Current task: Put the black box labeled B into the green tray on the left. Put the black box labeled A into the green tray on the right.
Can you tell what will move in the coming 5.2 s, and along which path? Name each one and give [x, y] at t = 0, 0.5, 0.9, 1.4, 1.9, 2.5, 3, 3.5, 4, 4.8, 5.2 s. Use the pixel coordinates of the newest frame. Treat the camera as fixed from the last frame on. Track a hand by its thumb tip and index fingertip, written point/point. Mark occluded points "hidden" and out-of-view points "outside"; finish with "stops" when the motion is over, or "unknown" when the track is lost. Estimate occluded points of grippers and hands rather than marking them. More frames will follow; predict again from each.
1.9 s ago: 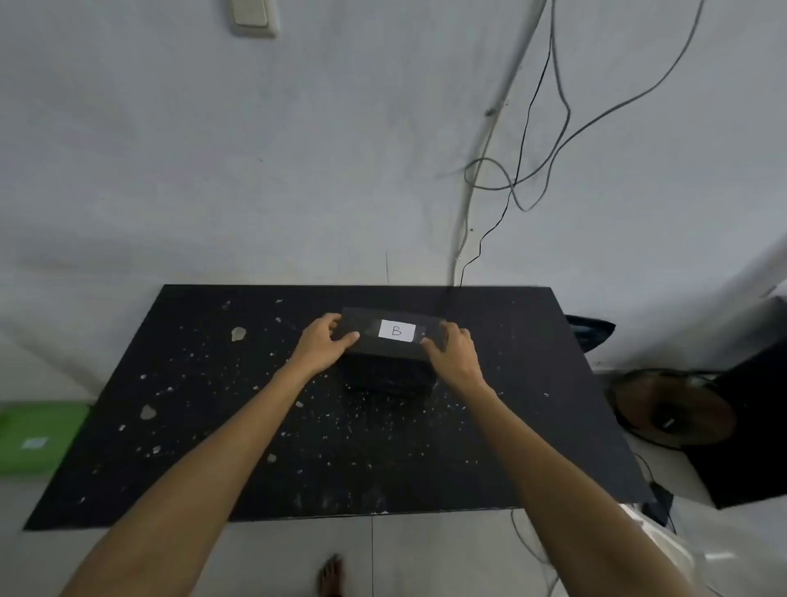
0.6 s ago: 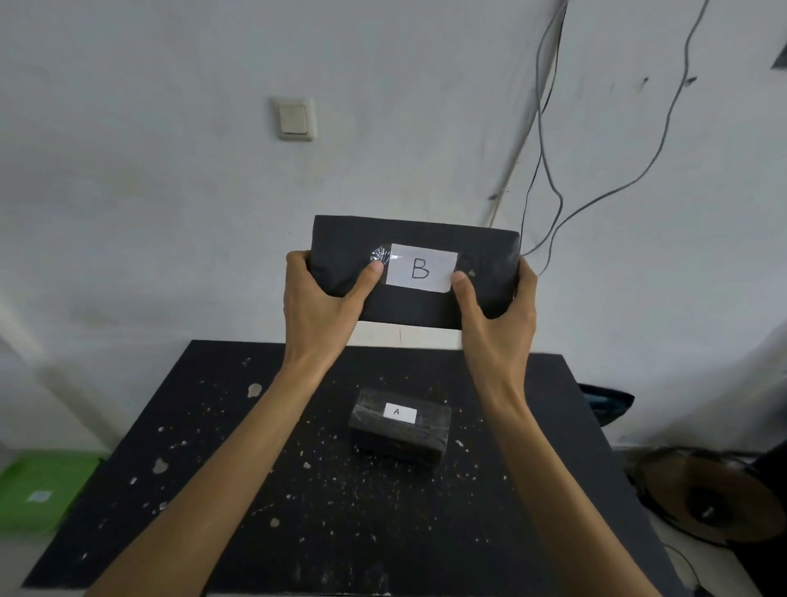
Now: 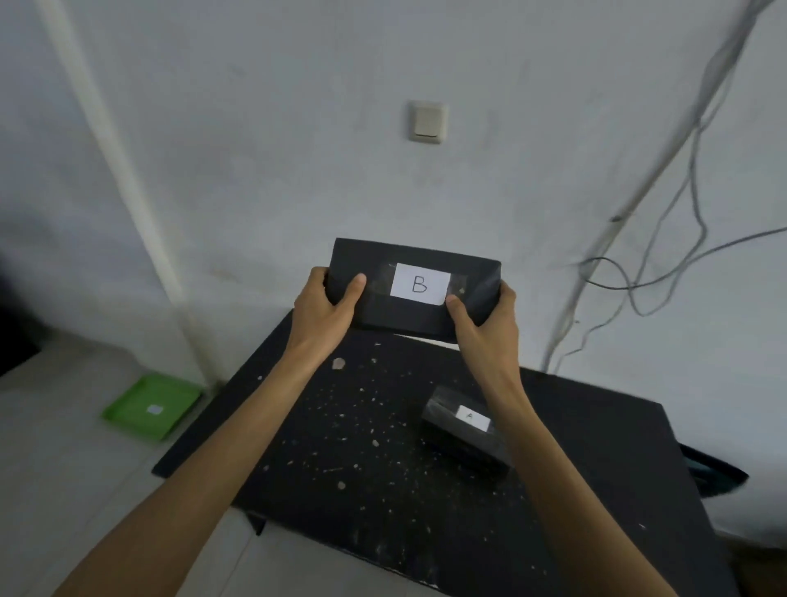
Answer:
black box labeled B: [414, 288] [220, 342] [108, 379] [86, 393] [81, 389] [146, 378] [161, 408] stops
left hand: [361, 274]/[343, 271] [156, 338]/[130, 342] [27, 366]/outside [27, 365]/[1, 374] [29, 364]/[25, 367] [98, 368]/[107, 363] [123, 397]/[129, 394] [116, 390]/[122, 384] [80, 324]/[96, 314] [122, 396]/[160, 380] [277, 415]/[302, 401]
right hand: [452, 295]/[492, 273] [228, 336]/[268, 313] [62, 389]/[143, 331] [64, 370]/[114, 349] [81, 356]/[103, 347] [144, 369]/[159, 360] [159, 400]/[175, 392] [143, 392]/[155, 392] [90, 330]/[107, 335] [92, 429]/[128, 425] [266, 452]/[277, 460]

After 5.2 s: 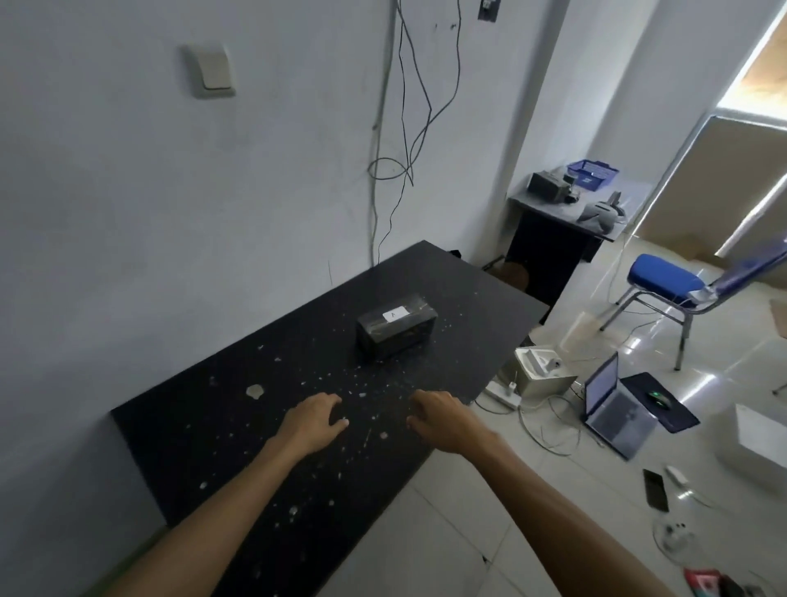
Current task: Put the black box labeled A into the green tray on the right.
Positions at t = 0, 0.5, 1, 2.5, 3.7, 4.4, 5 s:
black box labeled A: [396, 326] [396, 326] [395, 323] [378, 120] outside outside outside
left hand: [349, 420]/[338, 398] [372, 347]/[356, 333] [387, 309]/[361, 328] [375, 113]/[327, 101] outside outside outside
right hand: [410, 417]/[415, 415] [438, 318]/[438, 318] [414, 303]/[425, 299] [413, 108]/[421, 95] [25, 584]/[81, 517] outside/[70, 587] outside

